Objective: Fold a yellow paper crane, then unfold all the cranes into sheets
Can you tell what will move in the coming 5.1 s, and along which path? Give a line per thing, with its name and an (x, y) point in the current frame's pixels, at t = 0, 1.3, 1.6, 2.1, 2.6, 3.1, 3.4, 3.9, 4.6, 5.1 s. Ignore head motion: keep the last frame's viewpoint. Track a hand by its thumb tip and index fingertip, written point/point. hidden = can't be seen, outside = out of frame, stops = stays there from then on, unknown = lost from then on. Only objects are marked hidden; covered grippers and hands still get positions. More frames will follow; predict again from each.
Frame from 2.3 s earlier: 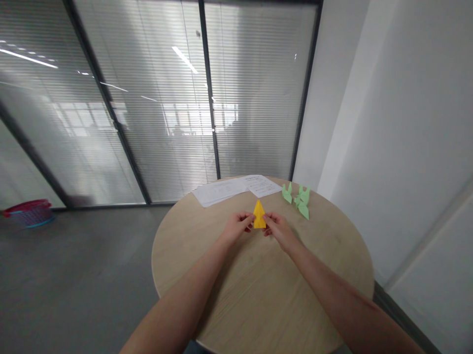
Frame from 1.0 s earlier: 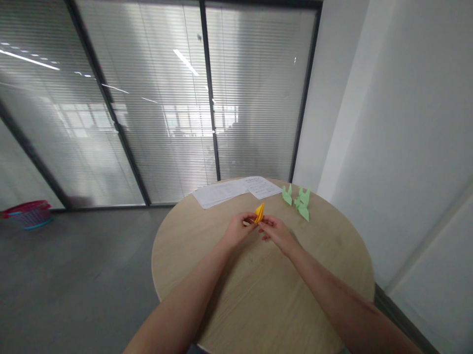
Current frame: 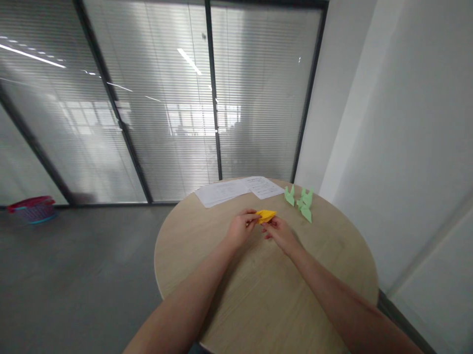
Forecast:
right hand: (262, 224)/(260, 221) (264, 221)/(265, 208) (264, 221)/(266, 213) (265, 223)/(263, 221) (264, 221)/(265, 218) (264, 222)/(266, 215) (259, 225)/(259, 217) (263, 221)/(258, 217) (261, 223)/(267, 214) (264, 222)/(264, 218)

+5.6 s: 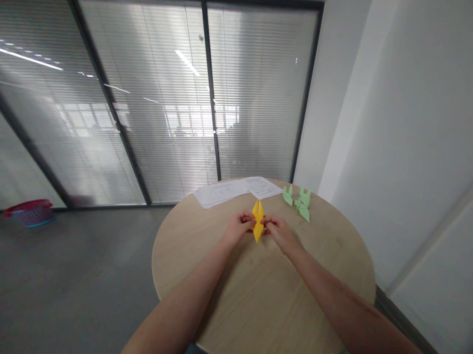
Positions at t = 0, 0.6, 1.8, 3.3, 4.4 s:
yellow paper crane: (258, 221) (259, 221) (260, 236) (261, 243) (262, 238)
left hand: (259, 221)/(253, 220) (259, 219)/(256, 219) (260, 223)/(258, 228) (243, 210)/(240, 214) (252, 222)/(253, 215)
right hand: (264, 223)/(262, 223) (260, 222)/(257, 222) (254, 236)/(252, 237) (255, 246)/(255, 247) (256, 239)/(256, 240)

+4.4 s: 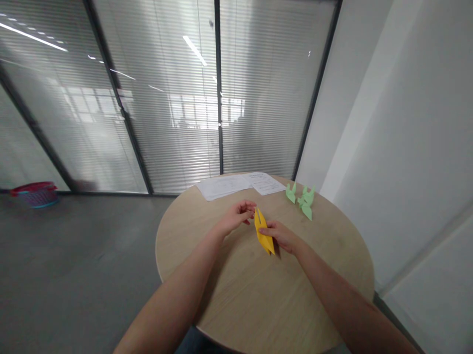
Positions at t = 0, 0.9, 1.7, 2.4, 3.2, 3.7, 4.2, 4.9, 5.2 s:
yellow paper crane: (263, 232) (264, 233) (261, 230) (261, 229) (261, 226) (258, 219) (259, 215) stops
left hand: (255, 216)/(256, 209) (257, 217)/(255, 215) (257, 211)/(255, 210) (254, 204)/(255, 206) (259, 210)/(257, 211) stops
right hand: (257, 233)/(257, 234) (257, 233)/(257, 236) (256, 229)/(256, 230) (256, 227)/(256, 229) (262, 219)/(260, 218) (265, 215)/(264, 214) stops

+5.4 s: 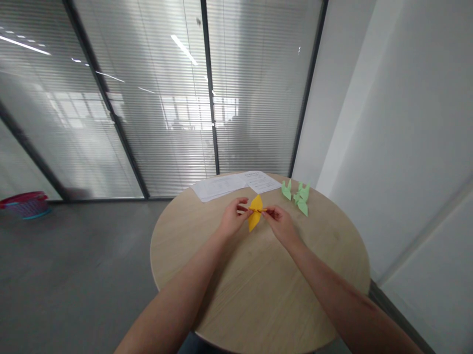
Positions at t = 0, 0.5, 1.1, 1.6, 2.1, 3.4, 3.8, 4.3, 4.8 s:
left hand: (253, 211)/(249, 203) (257, 214)/(254, 219) (261, 219)/(257, 227) (261, 222)/(256, 228) (261, 222)/(256, 229) (259, 216)/(256, 222) (261, 220)/(257, 227) stops

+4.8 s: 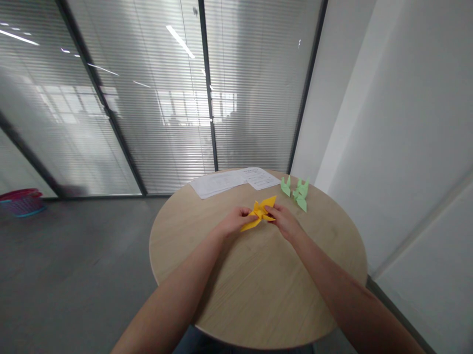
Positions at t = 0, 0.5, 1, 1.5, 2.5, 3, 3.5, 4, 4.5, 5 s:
yellow paper crane: (260, 212) (260, 213) (257, 207) (257, 209) (333, 198) (321, 197) stops
left hand: (261, 218)/(255, 223) (260, 219)/(256, 224) (257, 211)/(255, 216) (258, 208)/(256, 218) (257, 222)/(258, 221) (257, 221)/(258, 221) (257, 221)/(258, 220) (249, 219)/(249, 215) (237, 212)/(233, 204) (232, 218)/(232, 213)
right hand: (264, 207)/(262, 209) (264, 207)/(262, 210) (268, 204)/(266, 205) (265, 206)/(265, 208) (340, 194)/(341, 194) (327, 193)/(326, 192) (331, 192)/(330, 188) (291, 197)/(286, 196) (256, 213)/(254, 206) (257, 220)/(255, 212)

